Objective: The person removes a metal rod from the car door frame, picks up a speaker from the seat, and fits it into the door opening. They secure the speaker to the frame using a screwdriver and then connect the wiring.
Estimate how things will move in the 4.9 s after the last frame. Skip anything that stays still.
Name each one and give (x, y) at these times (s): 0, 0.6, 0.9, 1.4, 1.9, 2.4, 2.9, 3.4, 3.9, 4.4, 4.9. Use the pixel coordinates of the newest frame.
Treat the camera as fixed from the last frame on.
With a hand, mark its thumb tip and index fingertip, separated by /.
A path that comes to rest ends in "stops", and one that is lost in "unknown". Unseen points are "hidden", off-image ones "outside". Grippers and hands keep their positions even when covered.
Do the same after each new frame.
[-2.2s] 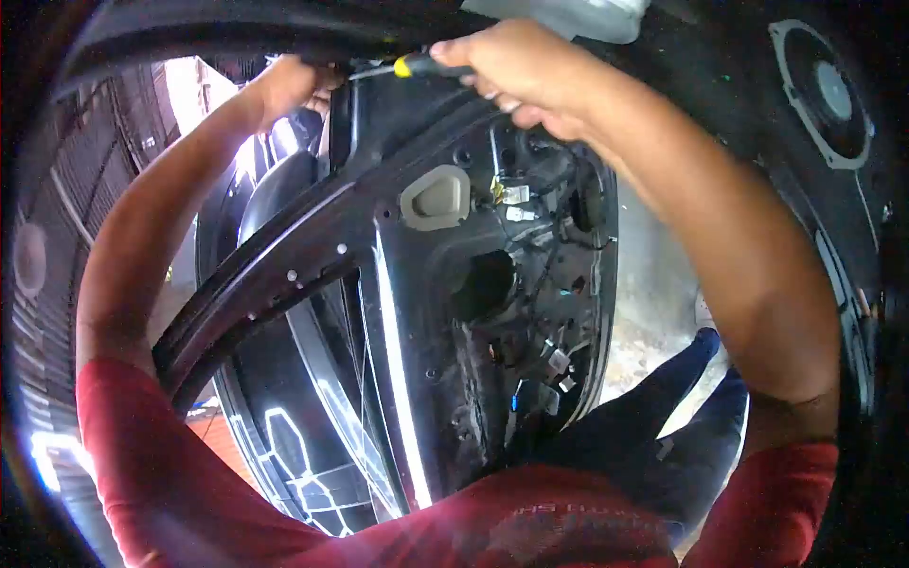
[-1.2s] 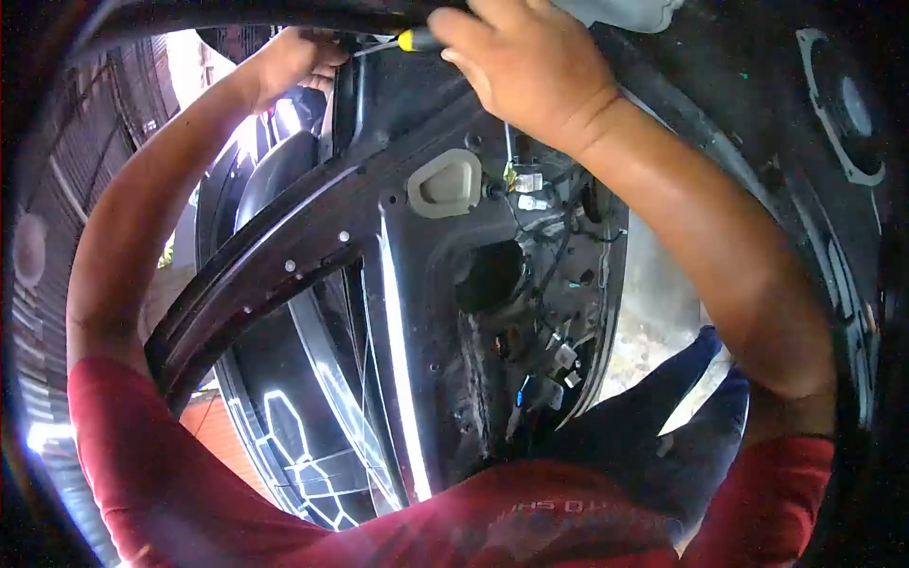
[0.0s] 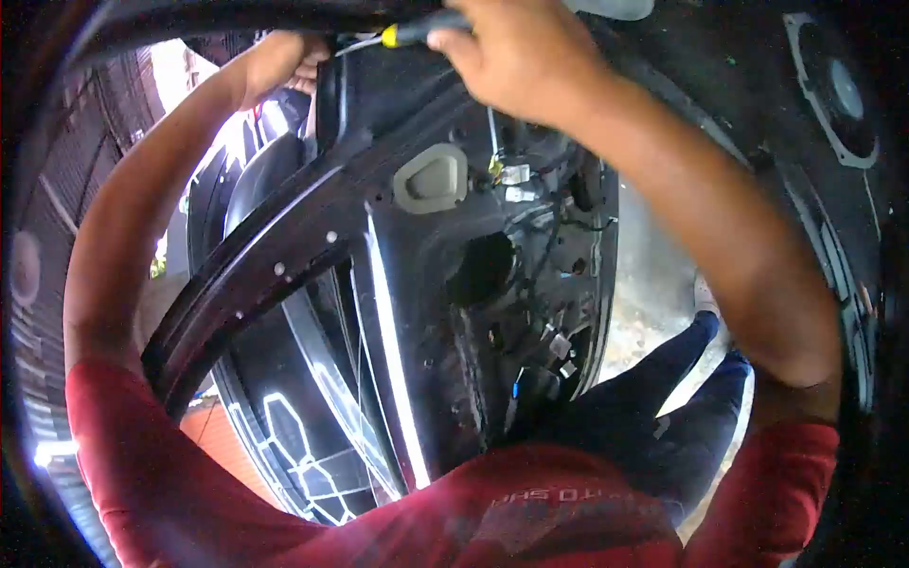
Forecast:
yellow and black screwdriver: (401, 34) (410, 47) (452, 51) (713, 314) (728, 334) (739, 349) (737, 360) (759, 386) (867, 334) hidden hidden
blue and white sheet: hidden hidden (470, 39) (470, 39) (470, 39) (470, 39) (470, 39) (470, 39) (470, 39) (349, 28) (455, 46)
left hand: (322, 45)/(326, 61) (307, 41)/(328, 53) (328, 46)/(341, 58) (329, 23)/(331, 54) (328, 66)/(332, 58) (327, 53)/(330, 56) (332, 47)/(333, 60) (324, 51)/(333, 14) (621, 191)/(593, 140) (454, 47)/(428, 33) (416, 23)/outside
right hand: (445, 23)/outside (453, 33)/(477, 42) (507, 59)/(529, 67) (730, 339)/(732, 344) (743, 362)/(744, 369) (747, 377)/(752, 382) (743, 387)/(748, 388) (759, 414)/(766, 411) (846, 380)/(843, 373) unknown

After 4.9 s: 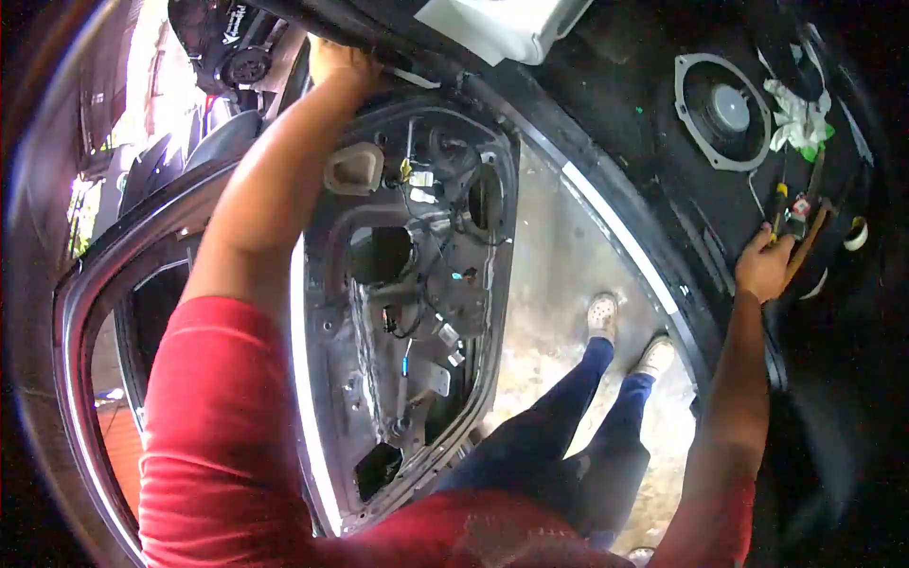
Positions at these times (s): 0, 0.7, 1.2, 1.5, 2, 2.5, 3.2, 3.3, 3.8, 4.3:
blue and white sheet: (398, 71) (343, 58) (264, 33) hidden (602, 201) (552, 306) (593, 245) stops
left hand: (375, 47)/(374, 23) (298, 40)/(301, 35) (203, 34)/(209, 37) unknown

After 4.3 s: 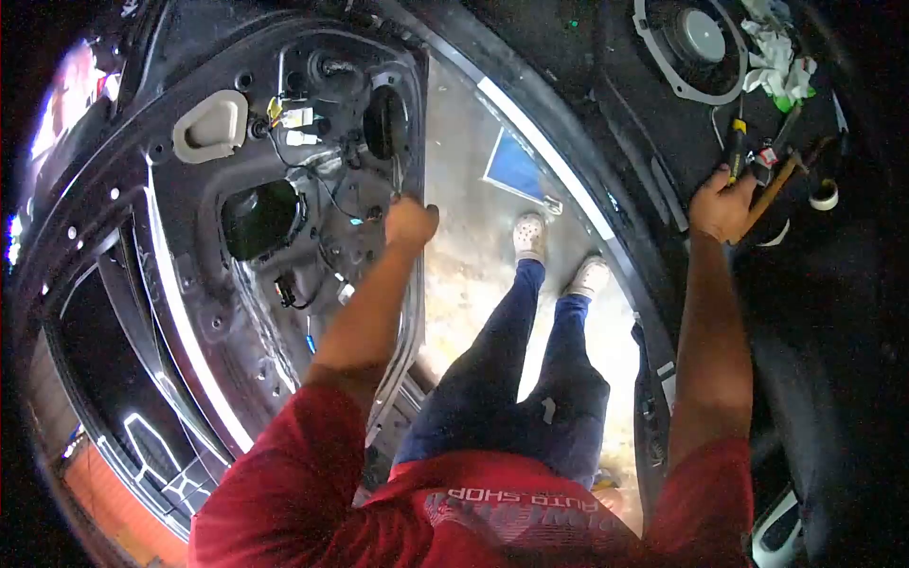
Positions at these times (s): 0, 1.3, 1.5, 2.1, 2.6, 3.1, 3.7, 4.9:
round black car speaker: (692, 43) (702, 40) (703, 41) (566, 141) (435, 211) (439, 231) (491, 246) (505, 192)
left hand: (428, 209)/(406, 198) (674, 33)/(628, 14) (665, 34)/(640, 11) (544, 181)/(554, 176) (441, 210)/(502, 213) (432, 227)/(457, 212) (488, 259)/(499, 236) (457, 179)/(452, 151)
right hand: (726, 163)/(743, 171) (729, 169)/(742, 173) (730, 169)/(744, 173) (725, 167)/(741, 174) (726, 164)/(738, 176) (726, 164)/(742, 179) (551, 274)/(584, 188) (571, 173)/(529, 157)

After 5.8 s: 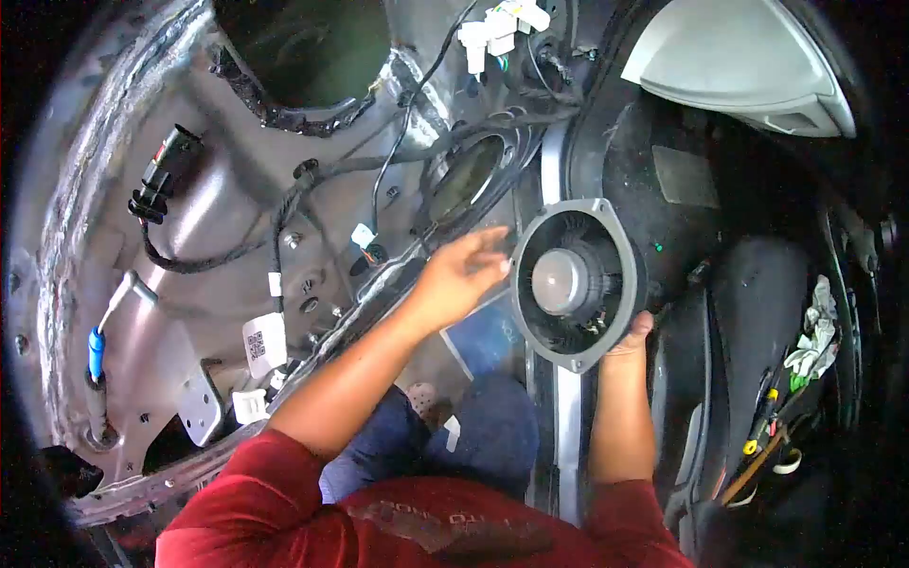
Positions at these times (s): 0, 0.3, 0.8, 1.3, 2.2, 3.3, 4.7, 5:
round black car speaker: (575, 283) (557, 257) (512, 205) (484, 196) (475, 196) (470, 202) (473, 194) (479, 198)
left hand: (505, 268)/(505, 233) (456, 331)/(457, 305) (314, 373)/(314, 364) (326, 384)/(298, 358) (332, 380)/(303, 378) stops
right hand: (643, 324)/(598, 248) (579, 305)/(585, 209) (489, 264)/(568, 171) (449, 251)/(542, 162) (447, 261)/(536, 161) (449, 256)/(526, 166) (449, 251)/(529, 155) (459, 263)/(532, 155)

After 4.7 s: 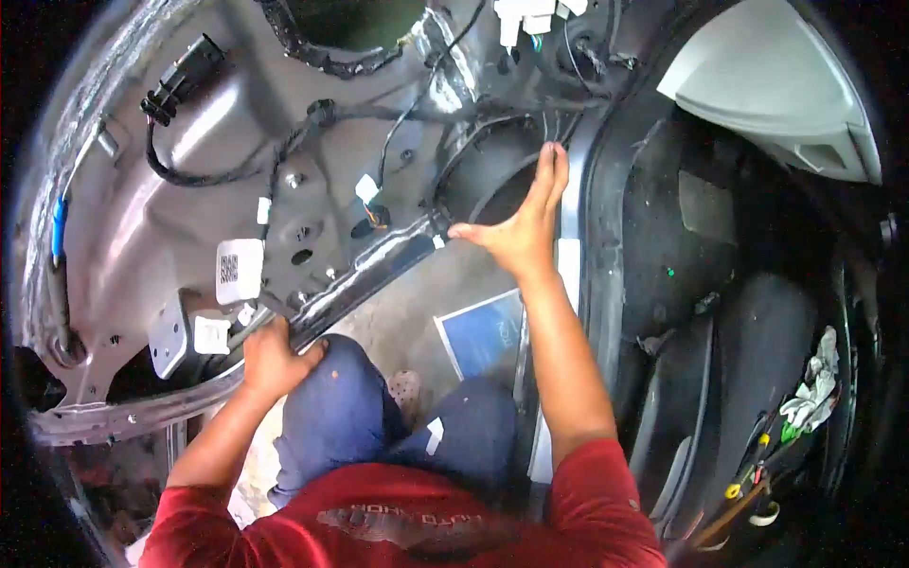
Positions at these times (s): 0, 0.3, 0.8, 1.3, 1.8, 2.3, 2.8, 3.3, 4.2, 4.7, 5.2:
round black car speaker: (491, 175) (496, 179) (498, 182) (488, 215) (470, 220) (510, 185) (511, 178) (511, 181) (496, 169) (490, 178) (491, 180)
left hand: (321, 345)/(287, 339) (319, 351)/(287, 338) (320, 352)/(290, 331) (320, 344)/(300, 324) (324, 346)/(297, 320) (323, 346)/(294, 325) (328, 348)/(298, 327) (323, 362)/(295, 333) (432, 252)/(424, 243) (461, 258)/(442, 244) (450, 236)/(451, 240)
right hand: (457, 231)/(554, 143) (465, 244)/(557, 144) (480, 232)/(561, 148) (489, 238)/(560, 157) (479, 237)/(569, 182) (466, 235)/(567, 179) (466, 232)/(564, 175) (465, 232)/(567, 175) (463, 220)/(545, 170) (460, 221)/(534, 177) (460, 221)/(530, 179)

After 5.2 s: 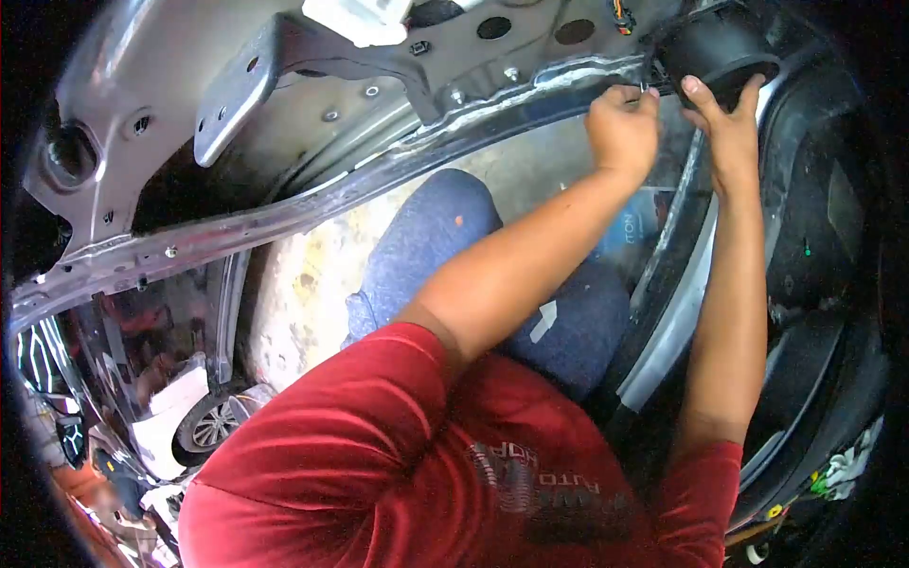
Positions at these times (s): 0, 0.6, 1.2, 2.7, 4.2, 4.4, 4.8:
round black car speaker: (714, 55) (714, 51) (714, 50) (721, 50) (776, 87) (848, 157) (848, 157)
left hand: (650, 93)/(645, 99) (649, 86)/(650, 78) (647, 85)/(650, 77) (659, 70)/(660, 89) (710, 144)/(710, 138) (818, 210)/(819, 195) unknown
right hand: (681, 78)/(745, 78) (683, 76)/(746, 76) (685, 75)/(743, 72) (683, 82)/(747, 80) (733, 151)/(804, 142) unknown

